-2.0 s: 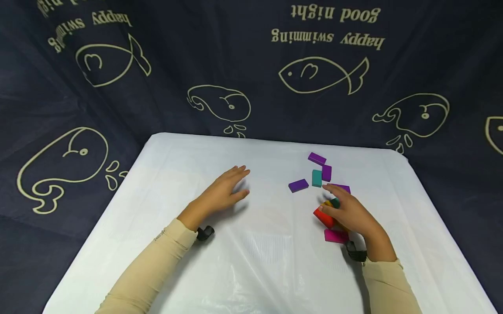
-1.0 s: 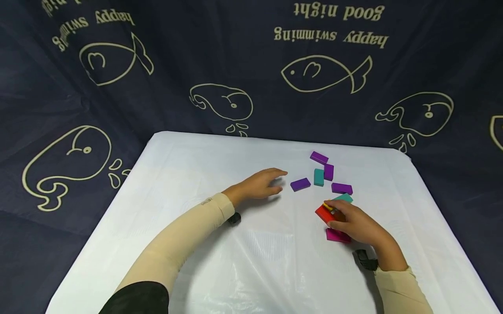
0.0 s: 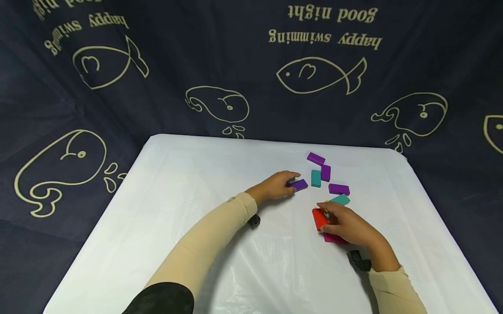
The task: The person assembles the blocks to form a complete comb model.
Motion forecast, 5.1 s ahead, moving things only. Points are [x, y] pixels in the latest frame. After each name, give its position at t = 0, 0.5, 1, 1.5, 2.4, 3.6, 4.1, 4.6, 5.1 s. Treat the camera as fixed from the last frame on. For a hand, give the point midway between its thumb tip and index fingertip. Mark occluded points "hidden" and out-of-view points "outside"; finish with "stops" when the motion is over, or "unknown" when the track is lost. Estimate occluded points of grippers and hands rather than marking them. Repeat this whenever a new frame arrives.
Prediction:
dark purple block: [299, 185] [300, 188] [301, 189] [301, 191] [300, 194] [260, 170] [248, 165] stops
left hand: [299, 183] [302, 187] [304, 189] [304, 193] [302, 197] [261, 170] [249, 164] stops

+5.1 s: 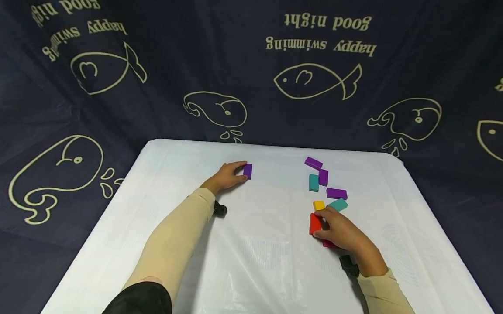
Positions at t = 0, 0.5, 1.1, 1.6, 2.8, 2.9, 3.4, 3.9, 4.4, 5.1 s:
red block: [315, 224] [315, 224] [313, 222] [303, 210] [261, 195] [259, 195] [252, 190] [248, 189] stops
right hand: [316, 226] [315, 227] [314, 223] [303, 213] [261, 195] [259, 195] [251, 191] [247, 189] stops

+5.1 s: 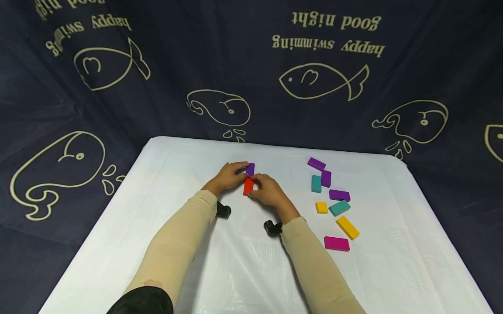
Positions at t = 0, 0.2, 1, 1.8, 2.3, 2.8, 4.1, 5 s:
left hand: [248, 170] [248, 170] [247, 174] [247, 185] stops
right hand: [250, 186] [250, 186] [250, 186] [249, 186] [252, 187] [273, 192] [336, 242] [332, 244]

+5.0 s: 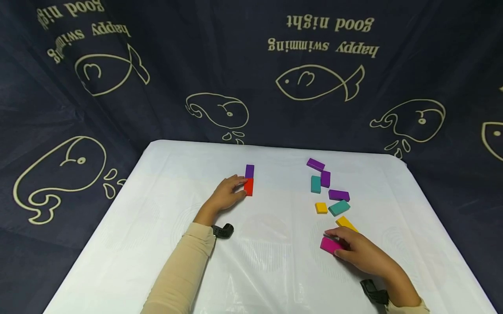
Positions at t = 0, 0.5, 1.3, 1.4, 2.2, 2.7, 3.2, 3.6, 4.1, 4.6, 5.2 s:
magenta block: [332, 246] [330, 246] [331, 247] [330, 247] [328, 245] [315, 235] [291, 215] [273, 205] [255, 203] [248, 205] [247, 205]
right hand: [331, 244] [329, 242] [333, 247] [333, 247] [331, 248] [319, 237] [295, 217] [276, 208] [257, 204] [251, 206] [250, 207]

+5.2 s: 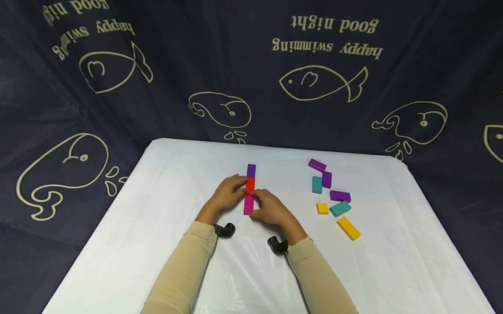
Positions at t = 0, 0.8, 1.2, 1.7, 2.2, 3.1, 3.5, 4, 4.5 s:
left hand: [246, 185] [246, 184] [247, 185] [245, 199] stops
right hand: [251, 206] [251, 204] [252, 204] [253, 205] [254, 205] [311, 200] [328, 206] stops

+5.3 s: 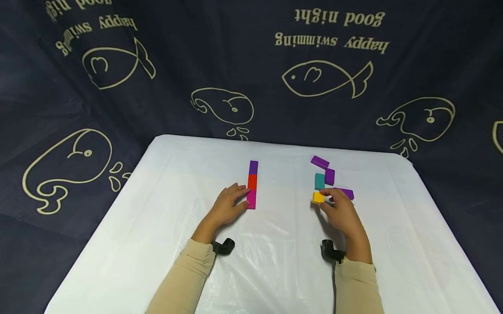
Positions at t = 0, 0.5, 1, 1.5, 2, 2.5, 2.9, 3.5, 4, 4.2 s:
small square yellow block: [318, 197] [297, 197] [276, 202] [258, 208] [253, 215] stops
right hand: [322, 199] [300, 200] [277, 204] [259, 210] [254, 217] [256, 217] [255, 216] [255, 215] [261, 209] [273, 204]

